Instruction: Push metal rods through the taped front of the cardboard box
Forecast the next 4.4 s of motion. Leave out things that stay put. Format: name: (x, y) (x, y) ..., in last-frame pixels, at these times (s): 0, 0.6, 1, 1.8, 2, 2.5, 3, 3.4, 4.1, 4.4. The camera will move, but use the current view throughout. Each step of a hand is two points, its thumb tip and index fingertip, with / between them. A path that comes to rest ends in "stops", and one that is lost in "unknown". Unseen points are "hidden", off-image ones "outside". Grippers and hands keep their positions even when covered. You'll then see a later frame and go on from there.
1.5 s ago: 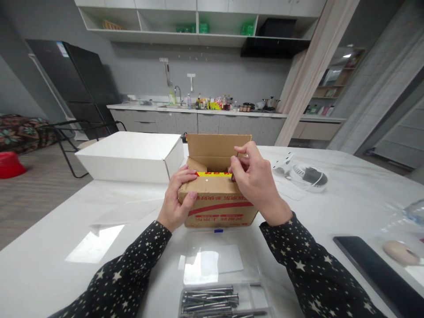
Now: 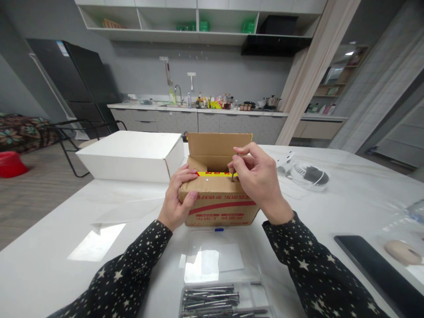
right hand: (233, 157)/(234, 157) (231, 157)/(234, 153) (232, 157)/(236, 156) (233, 157)/(234, 150) (234, 156)/(236, 156) (235, 160)/(244, 164) stops

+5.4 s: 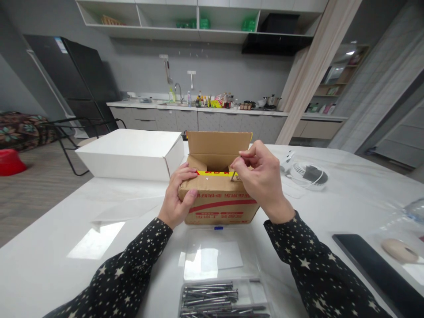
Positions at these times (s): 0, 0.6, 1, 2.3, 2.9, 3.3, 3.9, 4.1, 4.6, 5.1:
right hand: (235, 161)/(245, 162) (232, 162)/(242, 163) (234, 162)/(245, 162) (233, 163)/(244, 162) (232, 163)/(242, 162) (233, 164)/(242, 162) (233, 168)/(240, 168) (234, 167)/(242, 169) (237, 168)/(244, 175) (239, 176)/(237, 187)

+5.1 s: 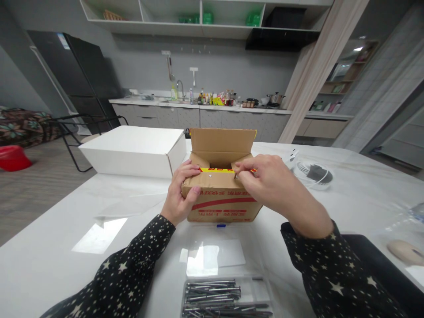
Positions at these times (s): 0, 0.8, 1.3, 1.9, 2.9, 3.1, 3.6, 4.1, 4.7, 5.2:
long steel nail: hidden hidden hidden hidden hidden hidden hidden (238, 174) (239, 161) (235, 157)
right hand: (244, 174)/(241, 185) (252, 168)/(244, 172) (222, 288)/(223, 306) (201, 296)/(196, 314) (193, 311)/outside (195, 306)/(196, 316) (200, 293)/(210, 284) (248, 155)/(254, 156) (249, 143)/(249, 141) (238, 146)/(237, 138)

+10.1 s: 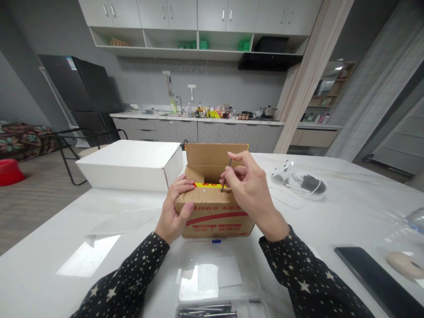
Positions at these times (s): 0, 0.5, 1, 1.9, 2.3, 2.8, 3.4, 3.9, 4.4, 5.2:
right hand: (226, 169)/(226, 160) (227, 171)/(227, 161) (225, 172)/(226, 162) (225, 173)/(226, 163) (224, 174)/(225, 163) (224, 174)/(224, 164) (226, 174)/(227, 163) (226, 174)/(226, 164) (223, 180)/(223, 171) (228, 191)/(222, 203)

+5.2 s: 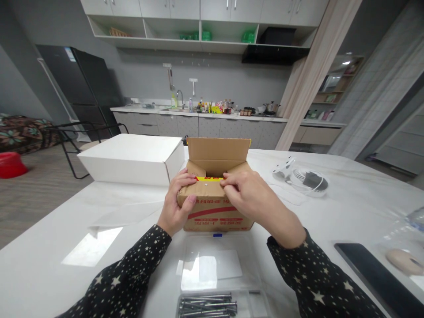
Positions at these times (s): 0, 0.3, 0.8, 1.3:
right hand: (229, 185)/(223, 198) (228, 185)/(227, 203) (230, 188)/(229, 204) (232, 187)/(222, 185)

